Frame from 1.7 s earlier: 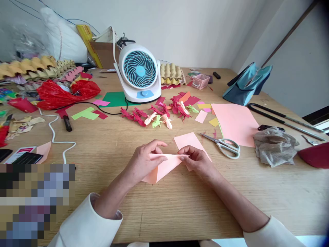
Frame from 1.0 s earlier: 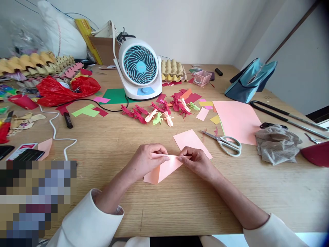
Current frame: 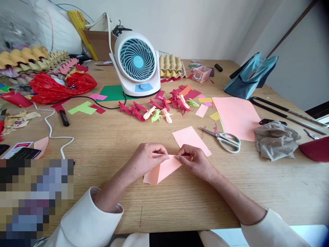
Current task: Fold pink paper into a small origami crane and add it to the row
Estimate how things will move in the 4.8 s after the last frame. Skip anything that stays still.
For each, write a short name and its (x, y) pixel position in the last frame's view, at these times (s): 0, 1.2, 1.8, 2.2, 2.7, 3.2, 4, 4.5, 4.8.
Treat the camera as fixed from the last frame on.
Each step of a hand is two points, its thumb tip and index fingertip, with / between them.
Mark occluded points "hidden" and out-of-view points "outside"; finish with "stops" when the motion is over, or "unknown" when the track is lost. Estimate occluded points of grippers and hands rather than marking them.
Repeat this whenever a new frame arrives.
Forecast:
pink paper sheet: (163, 169) (161, 172) (164, 171) (166, 162) (162, 162) (160, 163) (156, 165) stops
left hand: (168, 157)/(165, 160) (164, 159)/(163, 163) (165, 158)/(167, 160) (172, 173)/(179, 165) (174, 183)/(174, 167) (175, 184)/(173, 166) (183, 195)/(178, 165) (185, 199)/(176, 168) (183, 210)/(172, 172)
right hand: (176, 156)/(179, 160) (176, 162)/(175, 162) (174, 162)/(171, 164) (183, 159)/(175, 163) (193, 165)/(183, 166) (191, 172)/(184, 169) stops

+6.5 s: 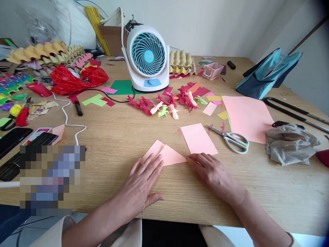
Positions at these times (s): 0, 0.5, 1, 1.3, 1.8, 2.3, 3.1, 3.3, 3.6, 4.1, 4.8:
pink paper sheet: (163, 154) (153, 145) (137, 144) stops
pink paper sheet: (198, 140) (195, 140) (190, 144) (189, 144) (183, 149) (183, 149) (184, 145) (183, 145) (182, 148) stops
left hand: (165, 197)/(166, 162) (165, 181)/(167, 155) (179, 159)/(189, 153) (182, 161)/(187, 151) (175, 148)/(180, 136) (177, 174)/(187, 152) (178, 159)/(185, 152) (179, 152)/(184, 152) (178, 158)/(182, 158) (180, 159)/(177, 166) (177, 160)/(170, 163)
right hand: (196, 167)/(188, 165) (195, 161)/(193, 148) (196, 163)/(189, 153) (196, 162)/(191, 150) (189, 171)/(183, 157) (192, 165)/(182, 154) (191, 161)/(185, 152) (191, 168)/(186, 152) (195, 163)/(193, 166) (195, 166)/(197, 169) (195, 160)/(195, 162)

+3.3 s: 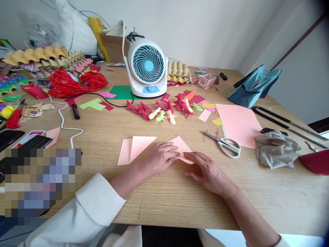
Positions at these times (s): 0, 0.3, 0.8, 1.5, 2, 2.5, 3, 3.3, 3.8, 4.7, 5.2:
pink paper sheet: (180, 149) (179, 152) (177, 153) (177, 154) (179, 154) (178, 155) (180, 161) (180, 163) (181, 171) (181, 165) (181, 166)
left hand: (176, 156)/(181, 156) (175, 162)/(179, 162) (177, 163)/(174, 170) (174, 164)/(167, 167) (182, 164)/(180, 170) (183, 169)/(182, 174) (173, 163)/(173, 167) (174, 161)/(174, 164) (179, 165)/(178, 170) (180, 159)/(172, 163) (179, 158)/(177, 156)
right hand: (188, 171)/(183, 156) (192, 167)/(189, 170) (192, 170)/(193, 172) (192, 164)/(192, 165) (192, 168)/(190, 162) (192, 172)/(194, 168) (191, 173)/(190, 170) (193, 166)/(194, 169) (190, 179)/(185, 173) (197, 157)/(199, 154) (196, 156)/(197, 155)

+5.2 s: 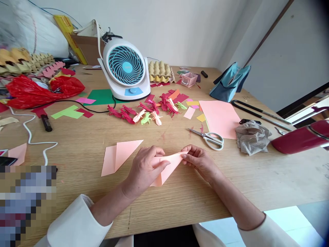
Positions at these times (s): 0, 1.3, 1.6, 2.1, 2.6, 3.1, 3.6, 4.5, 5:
pink paper sheet: (168, 167) (167, 167) (165, 168) (162, 169) (160, 173) (163, 170) (167, 171) (149, 170) (151, 168)
left hand: (166, 159)/(163, 157) (167, 158)/(163, 164) (166, 158)/(163, 163) (165, 158)/(162, 163) (163, 161)/(160, 165) (162, 162)/(161, 158) (169, 165)/(164, 169) (166, 181)/(171, 174) (170, 192)/(170, 174)
right hand: (181, 155)/(183, 154) (184, 153)/(186, 155) (183, 154)/(186, 156) (180, 157)/(183, 156) (181, 164)/(171, 166) (182, 166)/(171, 168) (179, 168)/(171, 171) (177, 167)/(174, 171) (174, 170)/(175, 171)

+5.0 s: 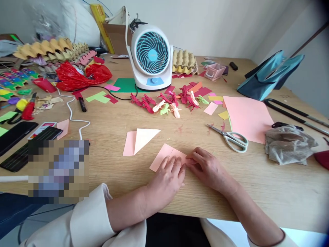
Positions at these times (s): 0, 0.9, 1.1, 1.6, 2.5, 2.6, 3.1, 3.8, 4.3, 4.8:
pink paper sheet: (166, 156) (172, 159) (172, 159) (178, 166) (182, 171) (182, 171) (183, 174) (185, 170) (177, 145) (175, 132)
left hand: (182, 182)/(184, 165) (159, 190)/(167, 173) (157, 192)/(166, 173) (166, 171)/(168, 161) (169, 170)/(172, 161) (170, 171)/(174, 157) (171, 164)/(172, 158) (176, 168)/(179, 148) (175, 140)/(173, 139) (174, 137)/(170, 135)
right hand: (189, 162)/(189, 164) (198, 160)/(192, 159) (204, 157)/(195, 157) (192, 162)/(190, 160) (188, 164)/(184, 156) (186, 167)/(180, 154) (184, 161)/(182, 162) (190, 166)/(186, 162) (182, 141)/(183, 140) (176, 147)/(183, 150)

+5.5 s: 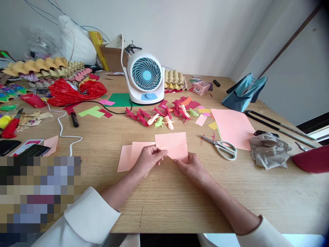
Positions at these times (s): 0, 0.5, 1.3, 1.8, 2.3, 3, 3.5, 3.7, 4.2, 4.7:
pink paper sheet: (173, 145) (175, 145) (168, 139) (167, 139) (167, 141) (165, 144) (173, 154) (174, 153) (174, 153) (168, 148)
left hand: (170, 151)/(167, 155) (166, 147)/(163, 152) (157, 140)/(155, 143) (168, 148)/(165, 153) (156, 139)/(155, 143) (152, 137)/(152, 141) (166, 146)/(164, 148) (167, 150)/(160, 148) (168, 151)/(169, 151) (161, 147)/(163, 146)
right hand: (173, 160)/(179, 164) (174, 159)/(173, 156) (174, 157)/(182, 164) (173, 160)/(182, 167) (173, 166)/(180, 171) (174, 174)/(176, 174) (175, 158)/(175, 159) (176, 155)/(176, 156) (177, 154)/(177, 157) (223, 149)/(222, 145)

